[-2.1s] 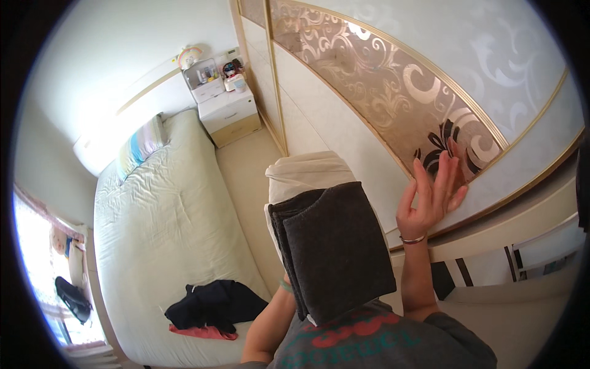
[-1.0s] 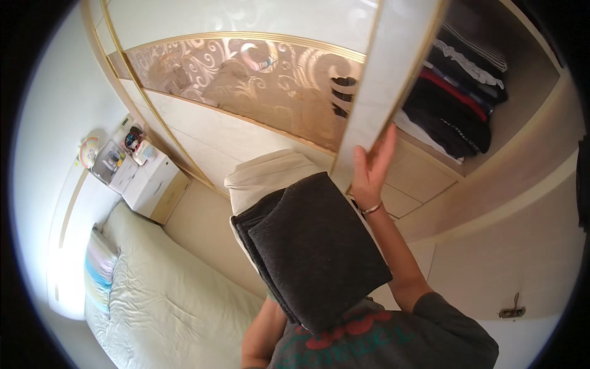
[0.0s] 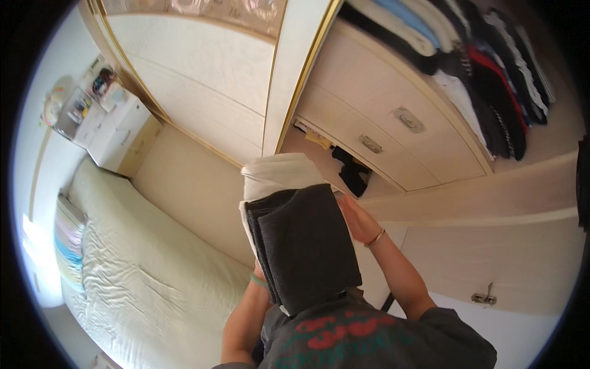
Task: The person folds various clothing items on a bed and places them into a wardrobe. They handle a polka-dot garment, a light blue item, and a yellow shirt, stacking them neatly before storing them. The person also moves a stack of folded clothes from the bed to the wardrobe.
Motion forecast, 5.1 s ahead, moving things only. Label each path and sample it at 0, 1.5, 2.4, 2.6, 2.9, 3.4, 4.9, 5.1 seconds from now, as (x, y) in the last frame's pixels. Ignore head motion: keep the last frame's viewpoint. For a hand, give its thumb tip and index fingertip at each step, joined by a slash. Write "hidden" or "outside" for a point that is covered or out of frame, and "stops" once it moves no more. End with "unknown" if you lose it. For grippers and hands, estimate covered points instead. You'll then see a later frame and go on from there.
folded dark gray garment: (304, 245) (357, 107) (347, 92) (347, 92) (332, 103) (329, 166) (487, 60) outside
folded cream garment: (279, 175) (316, 136) (315, 122) (306, 121) (306, 121) (306, 121) hidden hidden
right hand: (346, 189)/(327, 189) (386, 96)/(375, 93) (379, 90)/(374, 87) (365, 91)/(368, 93) (348, 100)/(351, 102) (347, 166)/(345, 162) (522, 40)/(507, 22) unknown

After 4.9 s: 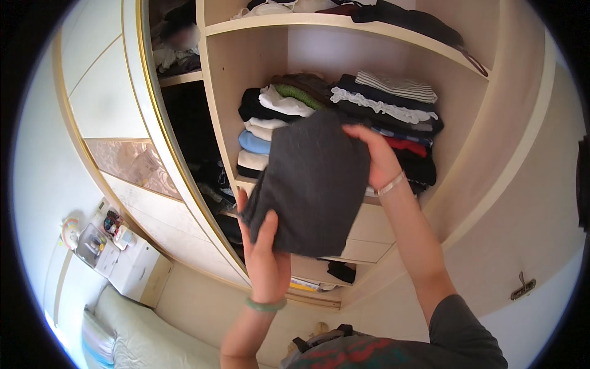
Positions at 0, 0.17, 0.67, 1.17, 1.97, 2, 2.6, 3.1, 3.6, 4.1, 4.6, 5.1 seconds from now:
folded dark gray garment: (312, 184) (291, 126) (307, 67) (316, 83) (273, 68) (271, 70) (281, 74) (288, 71) (293, 58) (284, 55) (281, 72) (286, 81)
green knitted garment: (299, 95) (299, 95) (299, 95) (299, 95) (285, 90) (284, 93) (300, 106) (304, 107) (309, 109) (300, 112) (308, 125) (308, 125)
left hand: (269, 212)/(245, 188) (255, 139)/(235, 120) (271, 51)/(264, 53) (278, 63)/(285, 63) (298, 115)/(296, 110) (297, 116)/(295, 112) (273, 104)/(278, 90) (278, 106)/(285, 98) (283, 93)/(297, 71) (276, 83)/(281, 69) (261, 108)/(267, 90) (270, 77)/(271, 71)
right hand: (350, 127)/(335, 126) (329, 74)/(319, 73) (325, 31)/(320, 39) (292, 73)/(300, 60) (300, 84)/(295, 60) (298, 90)/(292, 63) (308, 78)/(296, 65) (315, 70)/(302, 59) (309, 62)/(316, 57) (311, 61)/(299, 49) (310, 86)/(294, 62) (278, 67)/(278, 67)

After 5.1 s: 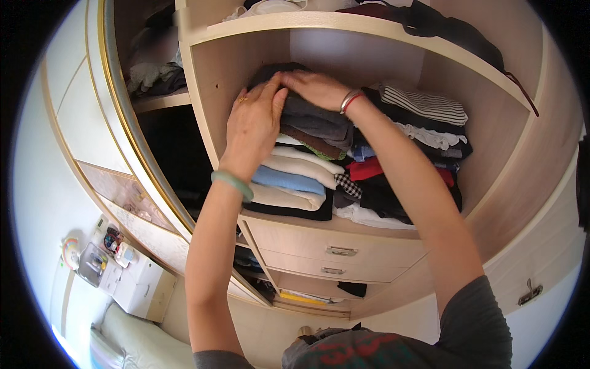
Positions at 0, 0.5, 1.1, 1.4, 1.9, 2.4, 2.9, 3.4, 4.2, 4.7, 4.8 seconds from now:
white sliding wardrobe door with gold trim: (127, 194) (127, 194) (127, 193) (138, 197) (179, 212) (266, 235) (357, 250) (385, 251) hidden hidden hidden
left hand: (274, 94)/(274, 85) (184, 239)/(162, 227) (206, 244)/(188, 236) (218, 250)/(197, 242) (271, 267)/(250, 257) (337, 273)/(316, 265) (397, 277)/(381, 270) (410, 286)/(394, 274) (479, 288)/(459, 270) (457, 198)/(452, 185) unknown
right hand: (282, 80)/(282, 78) (243, 184)/(227, 173) (200, 263)/(190, 242) (215, 268)/(203, 247) (281, 286)/(270, 267) (358, 292)/(351, 274) (415, 290)/(408, 274) (428, 291)/(422, 279) (494, 237)/(475, 229) (496, 189)/(480, 181) (491, 180)/(477, 173)

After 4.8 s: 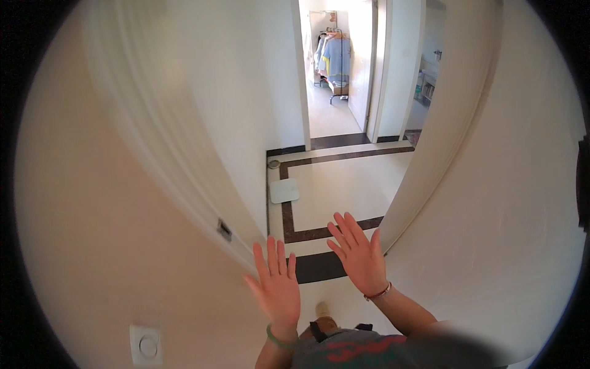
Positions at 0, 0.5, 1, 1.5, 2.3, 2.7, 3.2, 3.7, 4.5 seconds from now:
right hand: (382, 229)/(347, 214) (380, 144)/(363, 137) (346, 100)/(331, 101) (353, 80)/(344, 79) (343, 63)/(335, 64) (346, 55)/(341, 56) (325, 50)/(320, 52) (308, 49)/(304, 50) (289, 52)/(285, 53)

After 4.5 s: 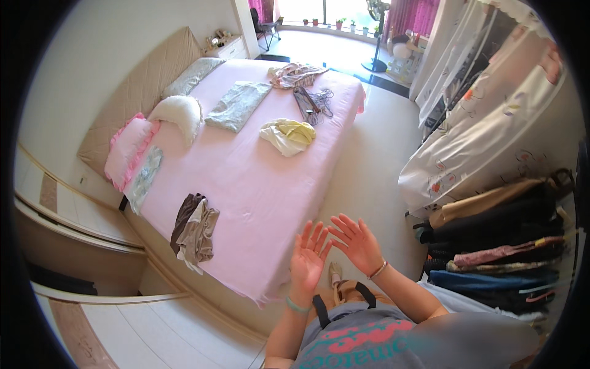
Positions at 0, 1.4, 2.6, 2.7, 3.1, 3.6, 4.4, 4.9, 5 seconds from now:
bundle of white and yellow clothes: (288, 136) (279, 153) (257, 218) (257, 218) (257, 218) (257, 218) hidden hidden hidden
left hand: (298, 236)/(310, 222) (283, 167)/(284, 170) (313, 209)/(304, 207) (331, 213)/(325, 214) (282, 238)/(273, 227) (386, 356)/(357, 364) outside outside unknown
right hand: (362, 219)/(340, 215) (283, 161)/(287, 153) (312, 206)/(300, 207) (329, 209)/(321, 211) (262, 168)/(260, 190) (281, 317)/(296, 339) outside unknown

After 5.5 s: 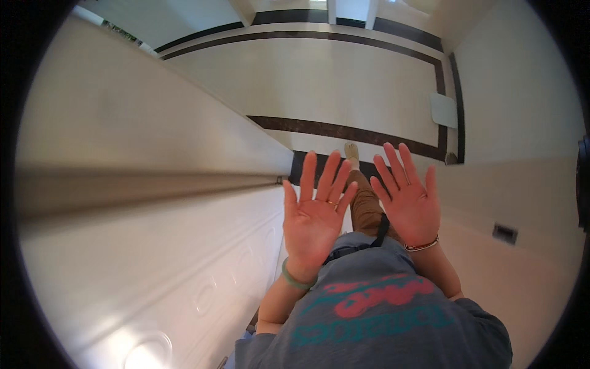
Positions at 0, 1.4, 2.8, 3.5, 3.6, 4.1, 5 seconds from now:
left hand: (284, 180)/(309, 150) (123, 38)/(127, 30) (80, 87)/(79, 83) (66, 106)/(67, 103) (66, 108)/(67, 105) (66, 129)/(65, 129) (56, 175)/(56, 176)
right hand: (434, 165)/(400, 143) outside/(145, 9) (84, 67)/(81, 74) (70, 96)/(69, 100) (70, 98)/(68, 101) (61, 128)/(62, 130) (55, 171)/(56, 174)

